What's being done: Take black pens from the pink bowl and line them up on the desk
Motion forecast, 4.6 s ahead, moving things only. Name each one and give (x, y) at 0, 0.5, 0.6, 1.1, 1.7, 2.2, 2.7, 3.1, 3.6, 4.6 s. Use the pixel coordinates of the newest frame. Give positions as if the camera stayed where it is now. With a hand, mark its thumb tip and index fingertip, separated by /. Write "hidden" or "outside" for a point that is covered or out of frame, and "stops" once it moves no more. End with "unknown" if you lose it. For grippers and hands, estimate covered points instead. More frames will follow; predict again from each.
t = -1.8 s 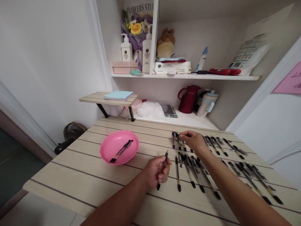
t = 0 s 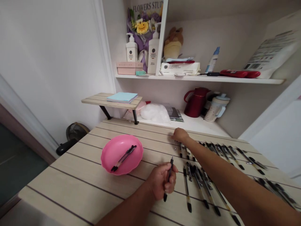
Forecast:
black pen: (169, 178) (170, 178) (170, 178) (170, 178) (169, 178) (170, 178) (169, 177) (168, 175) (162, 165) (173, 142)
left hand: (170, 165)/(176, 172) (171, 166)/(177, 173) (171, 166)/(177, 173) (171, 166)/(177, 173) (172, 166)/(177, 173) (171, 166)/(177, 173) (171, 164)/(177, 171) (170, 162)/(175, 165) (159, 155)/(162, 153) (159, 154)/(164, 153)
right hand: (172, 139)/(175, 137) (172, 139)/(174, 136) (172, 138)/(174, 136) (176, 141)/(176, 141) (176, 149)/(177, 147) (177, 143)/(173, 144) (177, 141)/(174, 142) (168, 156)/(170, 156) (167, 166)/(168, 166) (175, 148)/(175, 145)

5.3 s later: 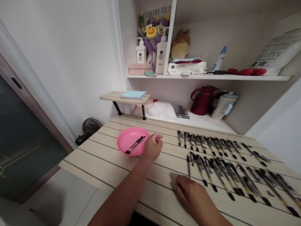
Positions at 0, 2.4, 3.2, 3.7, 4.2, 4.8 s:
black pen: (136, 145) (185, 171) (185, 171) (187, 172) (187, 172) (190, 174)
left hand: (160, 142)/(161, 139) (193, 165)/(193, 173) (192, 165)/(193, 174) (195, 167)/(194, 172) (192, 165)/(192, 175) (197, 171)/(198, 163)
right hand: (178, 186)/(178, 191) (201, 154)/(194, 162) (199, 156)/(192, 162) (199, 154)/(192, 161) (203, 155)/(195, 160) (202, 156)/(195, 161)

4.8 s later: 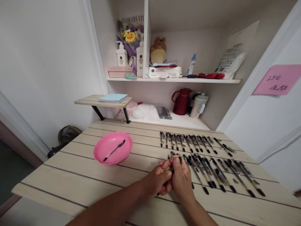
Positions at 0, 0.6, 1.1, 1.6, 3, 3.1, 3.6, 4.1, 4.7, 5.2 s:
black pen: (168, 176) (170, 174) (155, 161) (152, 158) (152, 157) (153, 157) (156, 161) (154, 158) (157, 160) (157, 161)
pen cap: hidden (178, 161) (179, 157) (163, 149) hidden hidden (162, 157) stops
left hand: (173, 172)/(175, 163) (171, 169)/(174, 181) (157, 153)/(160, 160) (153, 149)/(157, 156) (155, 150)/(159, 151) (155, 150)/(159, 152) (159, 155)/(162, 156) (157, 153)/(160, 154) (162, 158)/(162, 161) (161, 157)/(163, 159)
right hand: (176, 157)/(171, 163) (186, 153)/(178, 153) (184, 149)/(180, 151) (164, 152)/(162, 148) (162, 150)/(163, 152) (161, 150)/(163, 152) (172, 146)/(171, 149) (164, 144)/(165, 150) (163, 150)/(164, 153) (164, 150)/(163, 153)

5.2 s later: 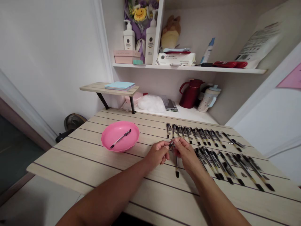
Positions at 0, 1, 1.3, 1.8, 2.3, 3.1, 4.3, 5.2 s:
black pen: (166, 151) (161, 153) (160, 153) (160, 153) (161, 151) (167, 154) (172, 146) (172, 146)
left hand: (170, 147)/(171, 149) (166, 144)/(168, 146) (165, 143)/(167, 145) (166, 143)/(168, 145) (165, 144)/(166, 143) (166, 148)/(166, 144) (168, 153)/(168, 141) unknown
right hand: (173, 141)/(172, 143) (178, 141)/(179, 142) (175, 150)/(174, 151) (174, 156)/(172, 155) (184, 146)/(184, 150) (170, 165)/(171, 170) (195, 189)/(195, 197) (193, 193)/(195, 202)

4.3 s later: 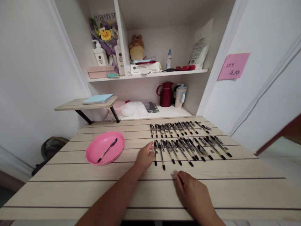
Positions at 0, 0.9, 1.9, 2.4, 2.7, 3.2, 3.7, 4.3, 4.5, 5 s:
black pen: (108, 150) hidden (156, 160) (155, 164) (160, 155) (157, 162) (160, 158) (158, 162) stops
right hand: (177, 177)/(179, 184) (176, 181)/(180, 188) (166, 136)/(162, 139) (162, 140)/(159, 148) (160, 138)/(158, 143) (164, 140)/(161, 150) (161, 139)/(160, 147) (159, 141)/(157, 146) (161, 142)/(159, 147) (161, 144)/(160, 147)

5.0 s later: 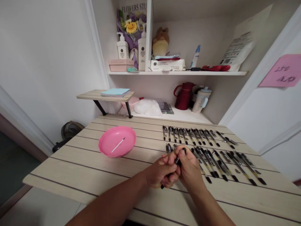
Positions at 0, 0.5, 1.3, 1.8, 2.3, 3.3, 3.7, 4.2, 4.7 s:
black pen: (173, 168) (173, 170) (172, 159) (174, 169) (174, 168) (171, 165) (168, 158) (170, 161) (169, 162)
left hand: (178, 166)/(176, 171) (179, 168)/(178, 177) (174, 162)/(172, 170) (177, 167)/(180, 175) (176, 165)/(176, 172) (174, 163)/(173, 172) (173, 159)/(172, 166) (174, 159)/(173, 166) (171, 159)/(173, 167)
right hand: (180, 150)/(177, 153) (187, 149)/(184, 160) (173, 148)/(176, 152) (177, 152)/(178, 157) (178, 151)/(176, 155) (177, 148)/(175, 153) (172, 148)/(174, 150) (171, 147)/(173, 150) (174, 146)/(172, 149)

